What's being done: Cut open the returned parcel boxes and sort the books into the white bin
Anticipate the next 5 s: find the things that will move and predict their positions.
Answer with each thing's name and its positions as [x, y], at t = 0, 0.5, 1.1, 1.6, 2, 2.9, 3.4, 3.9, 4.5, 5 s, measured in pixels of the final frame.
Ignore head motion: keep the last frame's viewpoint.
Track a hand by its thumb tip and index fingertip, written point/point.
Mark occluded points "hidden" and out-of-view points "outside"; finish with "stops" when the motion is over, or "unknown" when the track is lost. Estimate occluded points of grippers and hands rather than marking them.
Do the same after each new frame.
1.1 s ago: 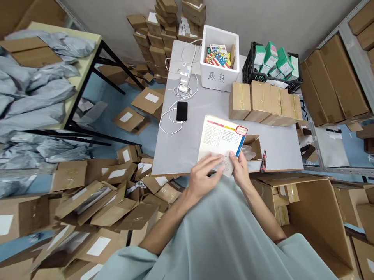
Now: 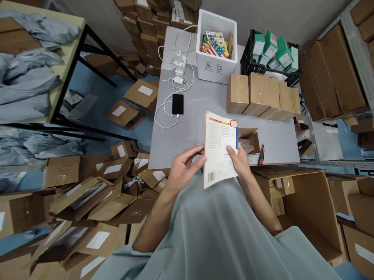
blue and white paperback book: [220, 149] [233, 153] [221, 140] [214, 117] [220, 123] [218, 45] stops
open cardboard box with plastic wrap: [248, 145] [248, 145] [248, 145] [248, 145] [248, 145] [248, 145] [248, 145] [222, 138] [112, 179] [47, 228]
left hand: [208, 156]/[211, 147] [233, 167]/[235, 149] [217, 131]/[217, 128] [227, 114]/[230, 114] [213, 103]/[209, 110] [208, 47]/[204, 41] [211, 135]/[208, 138] [203, 138]/[205, 140] [72, 225]/[80, 213] outside

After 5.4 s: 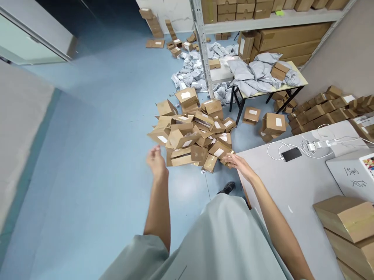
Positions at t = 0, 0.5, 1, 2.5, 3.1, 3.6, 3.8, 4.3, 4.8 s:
taped cardboard box with white labels: outside outside outside outside outside [330, 267] [302, 231] [292, 227] [288, 227]
left hand: [159, 148]/[160, 147] [249, 168]/[245, 168] [300, 221]/[290, 211] outside outside [314, 223]/[309, 214] [286, 201]/[283, 198] [270, 206]/[271, 201] [265, 212]/[268, 200]
right hand: [232, 154]/[225, 154] [293, 210]/[283, 203] outside outside outside [299, 277]/[320, 279] [282, 253]/[298, 245] [282, 249]/[297, 245] [278, 248]/[282, 245]

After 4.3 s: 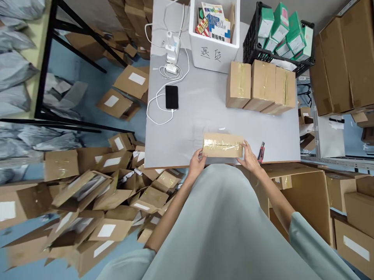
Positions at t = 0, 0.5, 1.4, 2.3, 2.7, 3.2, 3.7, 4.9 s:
taped cardboard box with white labels: [223, 146] [223, 148] [233, 152] [229, 137] [230, 137] [230, 142] [228, 143] [230, 135]
left hand: [205, 154]/[204, 149] [209, 161]/[203, 151] [216, 164]/[211, 154] [214, 153]/[211, 146] [213, 151]/[209, 143] [211, 148]/[209, 140] [203, 148]/[207, 147] [209, 148]/[211, 146]
right hand: [237, 158]/[239, 144] [237, 159]/[238, 153] [244, 164]/[246, 154] [244, 150]/[243, 146] [247, 147]/[244, 144] [248, 143]/[245, 140] [246, 151]/[242, 149] [244, 147]/[242, 141]

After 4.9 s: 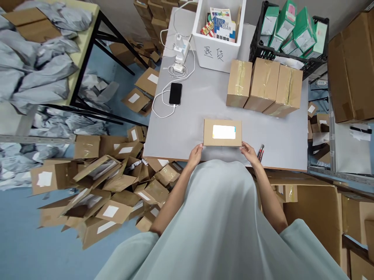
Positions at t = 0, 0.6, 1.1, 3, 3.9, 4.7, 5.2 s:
taped cardboard box with white labels: [223, 133] [221, 142] [220, 146] [227, 140] [223, 139] [226, 142] [217, 143]
left hand: [201, 144]/[205, 144] [193, 140]/[197, 137] [198, 144]/[200, 140] [206, 139]/[211, 143] [206, 141]/[208, 139] [209, 144]/[209, 140] [197, 145]/[198, 144]
right hand: [238, 147]/[239, 141] [245, 144]/[244, 138] [241, 148]/[241, 143] [246, 142]/[247, 139] [231, 147]/[231, 141] [247, 146]/[244, 143] [233, 146]/[230, 148]

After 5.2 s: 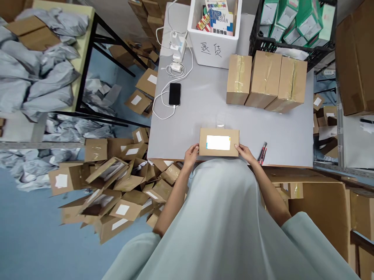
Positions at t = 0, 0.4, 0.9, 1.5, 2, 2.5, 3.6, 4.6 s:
taped cardboard box with white labels: [219, 142] [228, 142] [236, 142] [228, 140] [240, 140] [236, 143] [235, 133] [235, 133]
small taped cardboard box: [239, 79] [239, 79] [239, 79] [239, 79] [239, 79] [239, 79] [236, 79] [255, 85]
taped cardboard box: [264, 79] [264, 79] [264, 79] [264, 79] [264, 79] [264, 79] [263, 78] [279, 88]
taped cardboard box: [290, 84] [290, 84] [290, 84] [290, 84] [290, 84] [290, 84] [292, 82] [310, 88]
left hand: [199, 145]/[200, 144] [207, 142]/[208, 143] [221, 143]/[221, 142] [216, 144]/[214, 141] [220, 138]/[220, 139] [212, 132]/[214, 134] [233, 86]/[228, 85] unknown
right hand: [234, 146]/[232, 147] [248, 144]/[246, 144] [241, 146]/[245, 141] [235, 144]/[239, 142] [256, 145]/[255, 142] [255, 142]/[250, 138] [280, 93]/[292, 98] [301, 102]/[314, 111]

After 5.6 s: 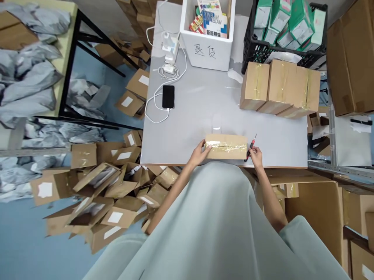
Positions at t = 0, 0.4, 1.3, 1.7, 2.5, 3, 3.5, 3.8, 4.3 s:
taped cardboard box with white labels: [215, 145] [208, 149] [192, 149] stops
red and black utility knife: [251, 148] [236, 145] [202, 156] [187, 153] [175, 152] [175, 151] [174, 151] [171, 151] [190, 151]
right hand: [249, 147]/[250, 148] [237, 147]/[238, 146] [213, 159]/[217, 150] [206, 155]/[199, 149] [197, 156]/[190, 151] [198, 156]/[190, 150] [196, 157]/[189, 151] [194, 156]/[187, 150] [210, 155]/[201, 150]

